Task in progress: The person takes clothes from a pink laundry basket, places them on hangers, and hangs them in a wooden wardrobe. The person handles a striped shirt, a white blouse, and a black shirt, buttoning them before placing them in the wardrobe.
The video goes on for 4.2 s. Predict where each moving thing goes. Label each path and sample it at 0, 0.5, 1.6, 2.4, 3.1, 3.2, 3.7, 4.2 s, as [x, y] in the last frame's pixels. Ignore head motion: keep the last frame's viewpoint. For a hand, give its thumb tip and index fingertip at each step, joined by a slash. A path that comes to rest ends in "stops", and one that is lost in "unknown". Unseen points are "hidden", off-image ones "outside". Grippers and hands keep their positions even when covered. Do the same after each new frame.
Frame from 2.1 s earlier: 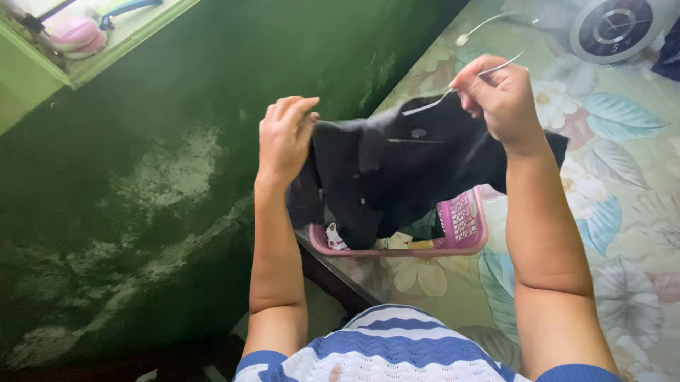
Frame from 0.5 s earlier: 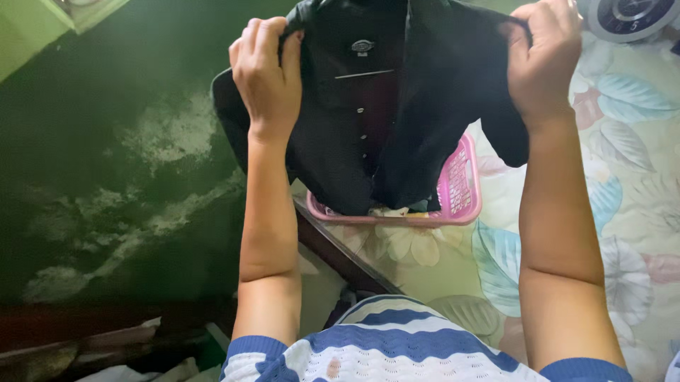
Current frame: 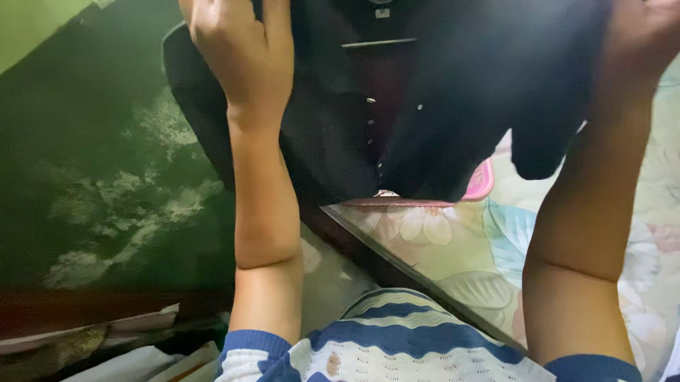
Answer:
black button-up shirt: [403, 100] [403, 122] [385, 186] [384, 186] stops
wire hanger: [389, 44] [389, 63] [392, 40] [383, 25] stops

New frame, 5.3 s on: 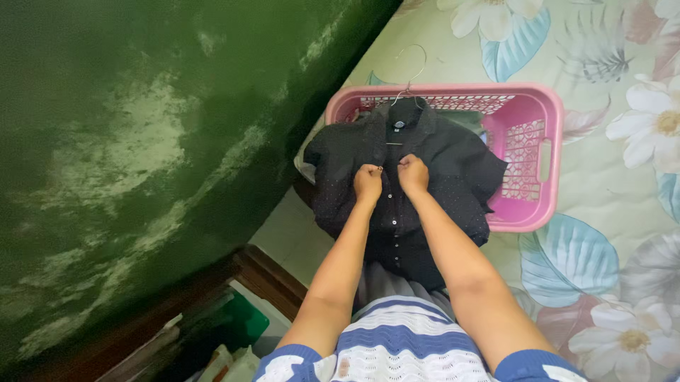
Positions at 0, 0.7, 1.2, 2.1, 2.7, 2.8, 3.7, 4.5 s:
left hand: [380, 165]/[377, 168] [392, 166]/[390, 168] [397, 164]/[393, 167] [387, 171]/[380, 165] [384, 150]/[384, 153] [386, 156]/[391, 153] [393, 160]/[390, 163] [390, 159]/[390, 157]

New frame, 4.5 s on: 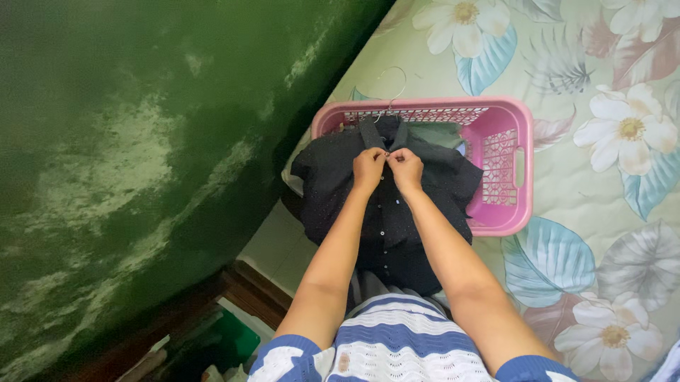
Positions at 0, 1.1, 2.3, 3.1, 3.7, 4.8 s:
black button-up shirt: [385, 196] [385, 200] [390, 179] [389, 177] [388, 175] [392, 172]
left hand: [384, 153]/[384, 152] [380, 148]/[376, 143] [380, 193]/[380, 190] [385, 178]/[385, 181] [388, 177]/[388, 178] [389, 169]/[387, 164]
right hand: [388, 154]/[391, 156] [386, 153]/[388, 151] [396, 189]/[396, 185] [395, 182]/[397, 183] [393, 177]/[394, 176] [392, 168]/[392, 168]

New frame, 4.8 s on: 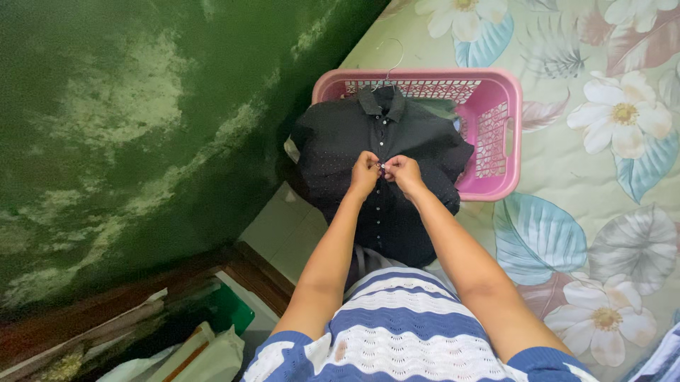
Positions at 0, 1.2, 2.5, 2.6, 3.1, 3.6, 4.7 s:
black button-up shirt: [382, 166] [380, 153] stops
left hand: [379, 163]/[378, 158] [375, 177]/[381, 173] stops
right hand: [383, 161]/[383, 162] [387, 173]/[392, 174] [382, 176]/[384, 177] [382, 176]/[385, 177] [382, 177]/[381, 175] stops

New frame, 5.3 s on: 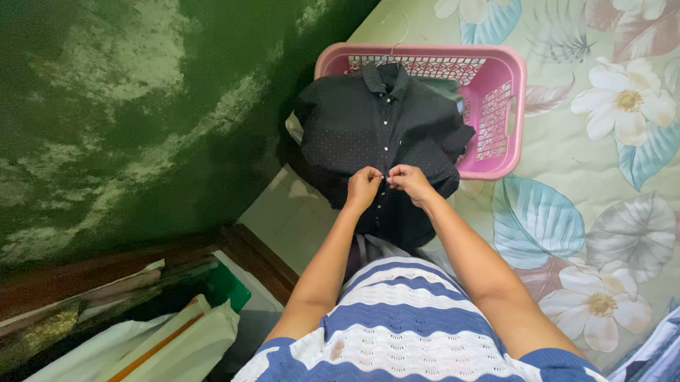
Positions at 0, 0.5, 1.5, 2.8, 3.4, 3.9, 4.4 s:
black button-up shirt: [384, 149] [383, 148] [385, 148] [390, 205] [405, 188] [364, 151] [310, 173]
wire hanger: [390, 59] [390, 59] [390, 59] [403, 131] [443, 46] outside outside
left hand: [379, 177]/[378, 175] [379, 174]/[379, 173] [381, 174]/[383, 173] [361, 145]/[361, 143] [339, 104]/[335, 99] [161, 81]/[157, 75] [38, 84]/[12, 71]
right hand: [387, 178]/[388, 176] [387, 175]/[387, 173] [388, 171]/[388, 173] [422, 145]/[430, 135] [450, 27]/[444, 40] outside outside

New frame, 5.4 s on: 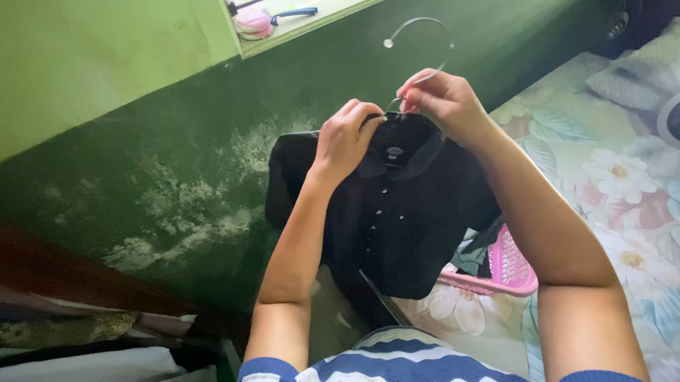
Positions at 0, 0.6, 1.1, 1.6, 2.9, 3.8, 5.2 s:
black button-up shirt: [388, 207] [362, 184] [332, 178] [320, 177] [317, 190] [344, 180] [376, 172]
wire hanger: [401, 102] [352, 77] [281, 68] [261, 65] [283, 89] [347, 70] [403, 39]
left hand: [380, 120]/[378, 113] [390, 108]/[373, 96] [327, 83]/[318, 78] [310, 82]/[301, 79] [318, 98]/[315, 99] [306, 107]/[303, 100] [367, 122]/[368, 123]
right hand: [412, 93]/[405, 92] [404, 115]/[402, 113] [428, 116]/[422, 109] [424, 123]/[415, 117] [418, 115]/[416, 104] [395, 106]/[396, 98] [399, 37]/[406, 42]

